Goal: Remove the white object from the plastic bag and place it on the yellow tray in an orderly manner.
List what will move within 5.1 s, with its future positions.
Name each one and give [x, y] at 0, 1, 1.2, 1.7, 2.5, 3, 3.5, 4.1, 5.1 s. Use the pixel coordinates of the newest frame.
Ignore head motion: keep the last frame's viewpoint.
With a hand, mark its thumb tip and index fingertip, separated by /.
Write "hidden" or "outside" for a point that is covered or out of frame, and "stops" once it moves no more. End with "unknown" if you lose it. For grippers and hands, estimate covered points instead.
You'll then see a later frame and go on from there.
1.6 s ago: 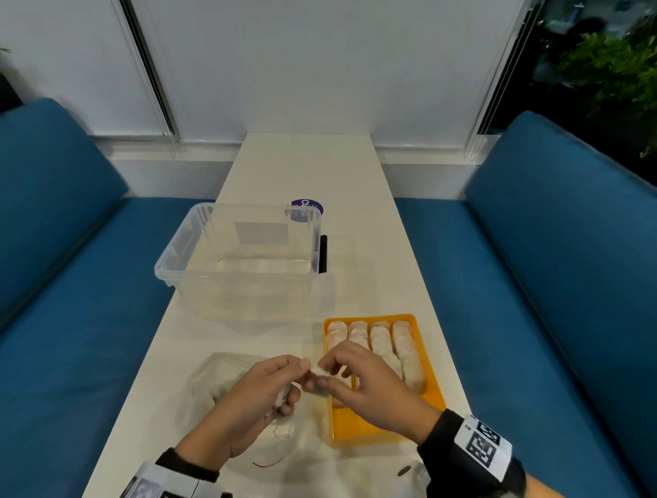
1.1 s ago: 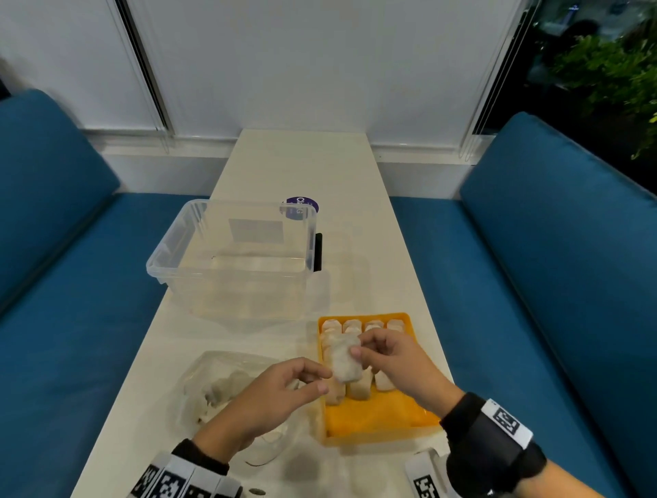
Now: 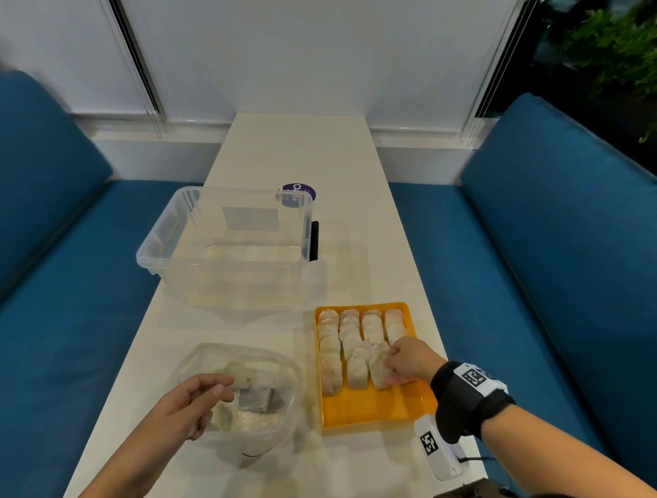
small white pouch: hidden [278, 363] [284, 365] [317, 349] [408, 365] [417, 384] [404, 375] stops
clear plastic bag: [242, 396] [242, 396] [242, 396] [242, 396] [242, 396] [242, 396] [242, 396] [242, 396] [221, 397]
left hand: [221, 390]/[236, 386] [294, 358]/[292, 345] [294, 363]/[289, 350] [315, 373]/[316, 357] [222, 409]/[236, 402] [211, 419]/[227, 416] [216, 414]/[230, 409] [261, 387]/[270, 380] [240, 391]/[239, 376]
right hand: [383, 370]/[387, 367] [288, 366]/[289, 360] [299, 348]/[301, 352] [331, 331]/[329, 330] [406, 358]/[408, 357] [410, 367]/[410, 361] [405, 345]/[405, 339] [378, 356]/[373, 352] [280, 401]/[282, 399]

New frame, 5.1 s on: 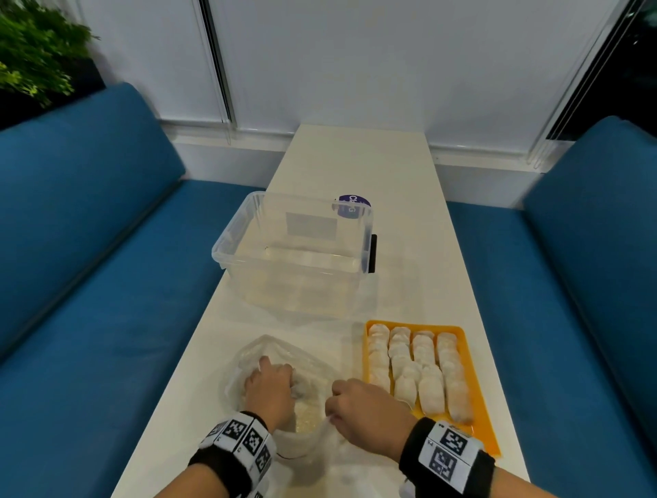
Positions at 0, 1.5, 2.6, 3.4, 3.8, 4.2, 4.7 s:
bunch of white pouches: hidden [296, 370] [290, 340] [312, 366] [302, 381] [345, 376] [344, 370]
small white pouch: hidden hidden [337, 352] [350, 356] [395, 349] [388, 383] [387, 390]
clear plastic bag: [288, 393] [296, 397] [305, 400] stops
left hand: [290, 391]/[289, 376] [306, 376]/[304, 365] [300, 332]/[313, 327] [324, 342]/[336, 348] [333, 363]/[325, 362] [383, 389]/[376, 375] [375, 374]/[370, 375]
right hand: [331, 408]/[331, 406] [333, 394]/[332, 394] [333, 353]/[336, 352] [354, 351]/[357, 348] [401, 336]/[398, 339] [392, 374]/[389, 375] [387, 372]/[385, 364]

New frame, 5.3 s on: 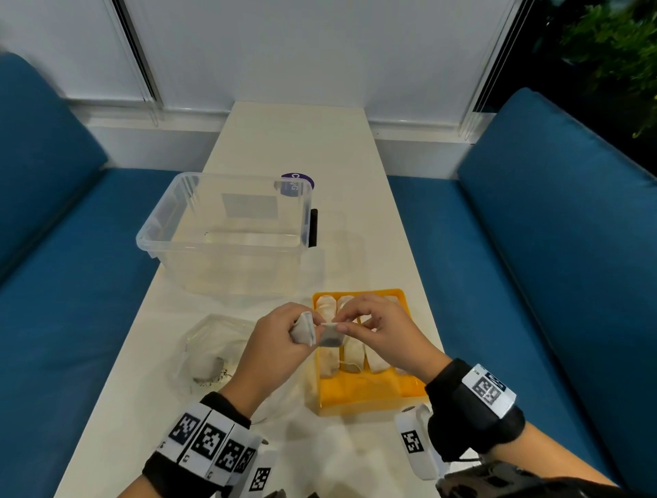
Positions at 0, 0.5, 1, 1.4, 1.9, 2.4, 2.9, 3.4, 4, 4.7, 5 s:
bunch of white pouches: [303, 330] [234, 343] [231, 351] [245, 352] [261, 349] [258, 353] [237, 361] [216, 366] [258, 356] [254, 353] [251, 350]
small white pouch: [331, 335] [338, 359] [329, 371] stops
small white pouch: hidden hidden hidden hidden [277, 369] [294, 348] [353, 341] [353, 367] stops
small white pouch: hidden hidden hidden hidden hidden hidden hidden hidden [280, 350] [295, 355] [309, 351]
left hand: [324, 326]/[324, 324] [263, 336]/[262, 340] [258, 332]/[260, 341] [262, 325]/[277, 342] [278, 316]/[293, 335] [277, 327]/[288, 338] [261, 343]/[267, 353] [241, 348]/[248, 355] [280, 352]/[285, 339] [284, 328]/[282, 334] [278, 327]/[279, 334]
right hand: [335, 323]/[332, 321] [340, 349]/[339, 348] [330, 362]/[332, 361] [332, 346]/[332, 338] [278, 367]/[271, 355] [298, 334]/[302, 335] [353, 325]/[354, 327] [353, 358]/[352, 349] [310, 342]/[311, 335] [301, 347]/[304, 347] [321, 331]/[320, 333]

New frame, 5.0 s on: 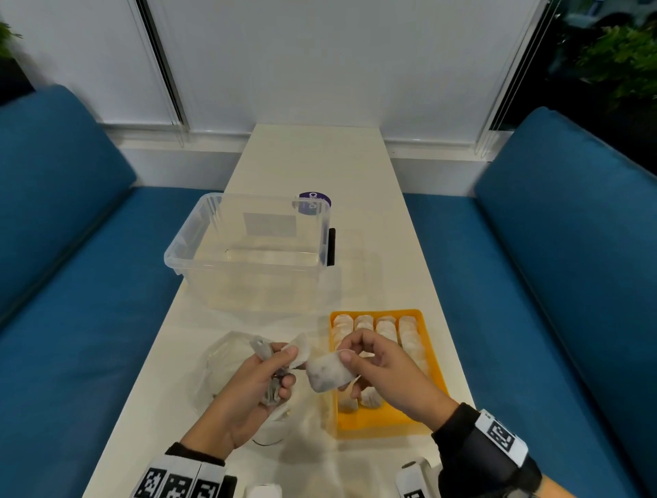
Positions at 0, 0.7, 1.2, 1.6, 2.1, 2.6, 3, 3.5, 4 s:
bunch of white pouches: [272, 370] [270, 375] [272, 375] [280, 372] [289, 371] [299, 360] [312, 362] [234, 369] [225, 380]
small white pouch: [328, 372] [402, 390] stops
small white pouch: [299, 350] [293, 356] [294, 355] [311, 363] [323, 369] [344, 366] [371, 364] [425, 388] [424, 391]
left hand: [298, 347]/[299, 354] [294, 352]/[300, 359] [295, 353]/[301, 360] [310, 357]/[310, 365] [325, 360]/[331, 368] [338, 366]/[330, 369] [347, 370]/[347, 371] [268, 368]/[273, 370] [259, 373]/[266, 375]
right hand: [341, 352]/[339, 354] [397, 375]/[392, 373] [394, 367]/[389, 362] [378, 356]/[378, 346] [325, 369]/[323, 362] [342, 359]/[342, 342] [373, 353]/[370, 344] [422, 378]/[424, 375] [420, 375]/[420, 371]

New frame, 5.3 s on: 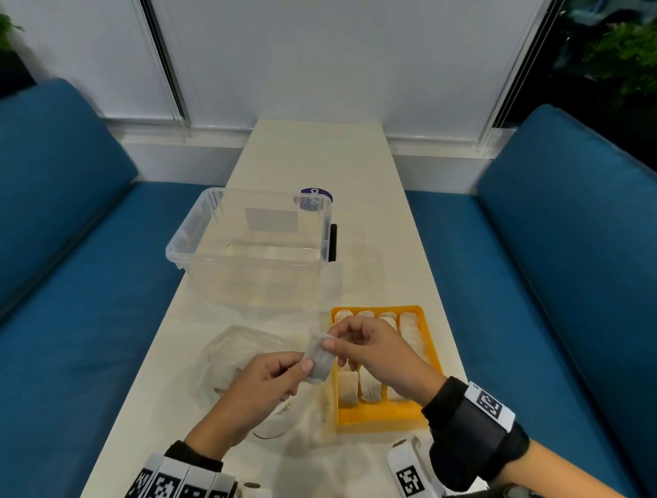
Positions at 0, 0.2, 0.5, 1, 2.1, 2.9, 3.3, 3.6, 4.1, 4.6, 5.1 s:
small white pouch: [319, 358] [325, 353] [328, 368] [321, 374] [352, 402] stops
small white pouch: hidden hidden hidden hidden hidden [270, 374] [292, 358] [302, 363] [304, 369] [325, 366] [373, 389]
left hand: [311, 359]/[322, 374] [318, 365]/[316, 338] [329, 376]/[328, 363] [325, 362]/[317, 367] [250, 370]/[257, 369] [253, 314]/[292, 329] [287, 340]/[297, 330] [293, 352]/[294, 348] [300, 355]/[295, 351] [318, 364]/[312, 329] [204, 415]/[209, 408]
right hand: [322, 342]/[324, 340] [330, 336]/[332, 337] [324, 351]/[326, 367] [324, 363]/[322, 358] [353, 389]/[352, 386] [268, 406]/[270, 372] [286, 353]/[291, 343] [303, 354]/[308, 350] [307, 369]/[316, 358] [327, 359]/[331, 356] [373, 382]/[374, 380]

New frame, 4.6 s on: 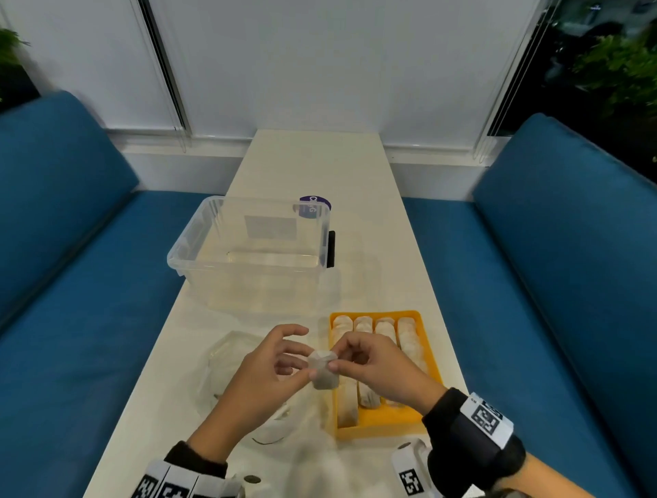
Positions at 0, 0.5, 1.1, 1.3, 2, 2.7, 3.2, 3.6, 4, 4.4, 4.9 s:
small white pouch: [323, 370] [371, 393] [367, 400] stops
bunch of white pouches: hidden hidden hidden hidden hidden hidden hidden hidden [265, 389] [257, 372] [289, 373]
clear plastic bag: [246, 380] [246, 380] [246, 380] [246, 380] [237, 383] [240, 396] [241, 397] [243, 403] [244, 405] [243, 368] [243, 368]
left hand: [316, 368]/[310, 333] [203, 421]/[209, 413] [174, 448]/[184, 443] [225, 406]/[236, 403] [293, 428]/[287, 367] [301, 426]/[288, 380] [252, 383]/[258, 367] [243, 412]/[237, 402] [277, 402]/[273, 392] [279, 364]/[285, 370] [306, 372]/[314, 365]
right hand: [325, 363]/[329, 360] [371, 387]/[372, 385] [370, 385]/[376, 380] [354, 364]/[356, 356] [299, 400]/[296, 404] [306, 405]/[300, 410] [308, 407]/[306, 408] [304, 404]/[304, 410] [305, 403]/[302, 406] [297, 393]/[291, 380] [294, 333]/[288, 338]

